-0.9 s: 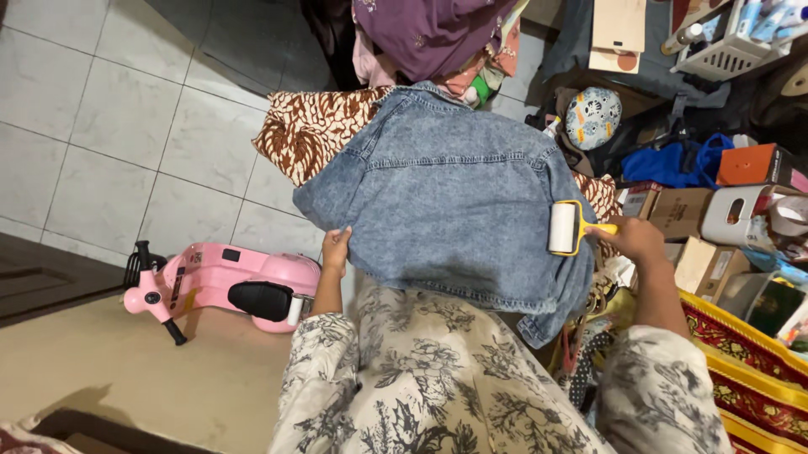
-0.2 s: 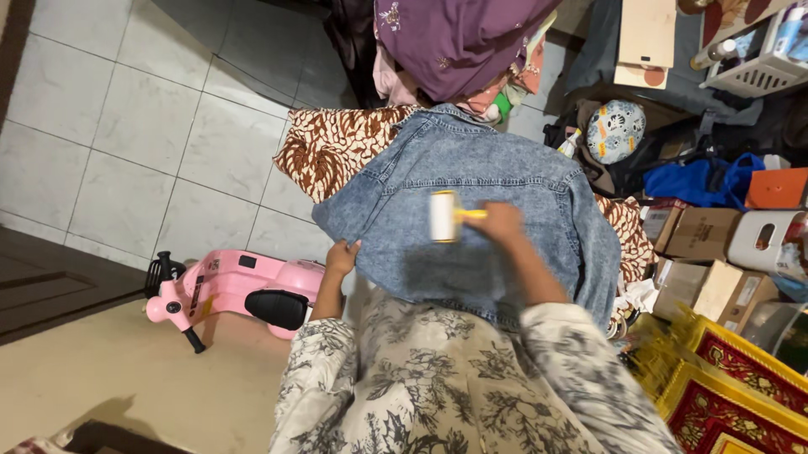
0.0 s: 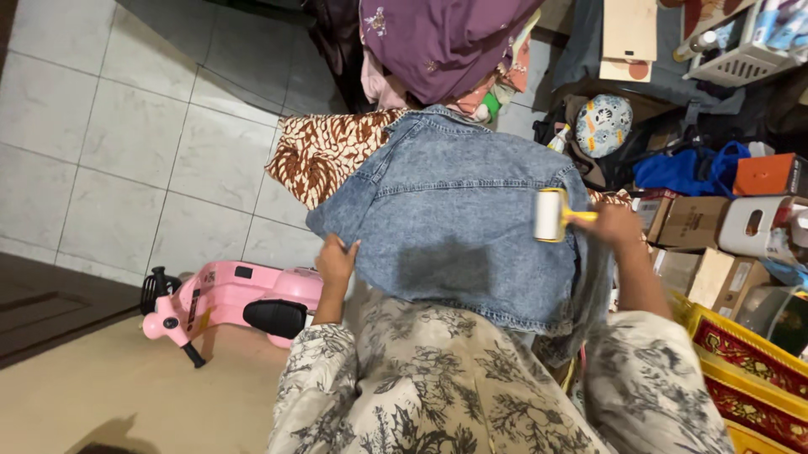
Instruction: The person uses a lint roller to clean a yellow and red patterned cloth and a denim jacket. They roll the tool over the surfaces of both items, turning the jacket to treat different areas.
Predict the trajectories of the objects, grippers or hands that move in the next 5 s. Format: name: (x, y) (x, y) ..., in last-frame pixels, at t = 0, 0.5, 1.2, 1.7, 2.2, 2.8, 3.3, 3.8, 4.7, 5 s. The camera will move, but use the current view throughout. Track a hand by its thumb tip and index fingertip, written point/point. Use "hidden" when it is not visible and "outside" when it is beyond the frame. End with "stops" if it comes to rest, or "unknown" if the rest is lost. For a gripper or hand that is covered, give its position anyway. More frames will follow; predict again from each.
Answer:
yellow lint roller: (555, 216) (423, 201) (552, 172) (483, 161) (491, 180) (514, 207) (446, 236) (535, 239) (555, 287) (559, 294)
blue denim jacket: (457, 224) (475, 219) (466, 225) (467, 219) (460, 221) (468, 228) (465, 227) (455, 227) (461, 227) (468, 229)
left hand: (361, 243)/(341, 243) (386, 203)/(354, 175) (363, 176)/(358, 178) (355, 172)/(350, 173) (365, 200)/(339, 179) (350, 207)/(332, 190) (379, 250)/(373, 261) (356, 246)/(359, 254) (373, 291)/(362, 289) (378, 301)/(383, 297)
right hand: (565, 222)/(587, 212) (438, 206)/(452, 197) (561, 176)/(580, 171) (494, 169)/(512, 162) (504, 185)/(516, 178) (525, 214)/(539, 211) (463, 238)/(472, 230) (546, 242)/(565, 243) (563, 300)/(576, 298) (556, 315)/(568, 308)

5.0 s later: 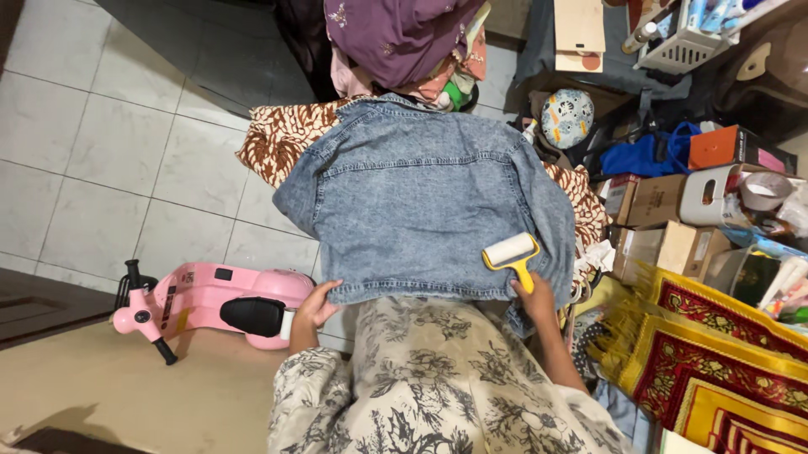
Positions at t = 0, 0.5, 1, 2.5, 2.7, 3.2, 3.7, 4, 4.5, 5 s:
yellow lint roller: (514, 257) (626, 121) (523, 225) (570, 206) (588, 220) (499, 162) (571, 177) (524, 199) (509, 210) (510, 214)
blue denim jacket: (424, 202) (425, 141) (414, 184) (431, 189) (441, 198) (451, 242) (507, 58) outside outside outside
left hand: (341, 277)/(348, 275) (289, 151)/(282, 137) (335, 248)/(325, 246) (312, 205)/(308, 190) (321, 181)/(321, 173) (477, 240)/(497, 188) (498, 34)/outside outside (434, 55)/(449, 33) (455, 53)/(466, 12)
right hand: (512, 277)/(523, 270) (576, 170)/(593, 161) (535, 239)/(541, 234) (558, 237)/(568, 231) (571, 253)/(580, 240) (493, 210)/(501, 186) (546, 205)/(552, 205) (511, 225)/(516, 224) (503, 229)/(510, 226) (502, 236)/(522, 219)

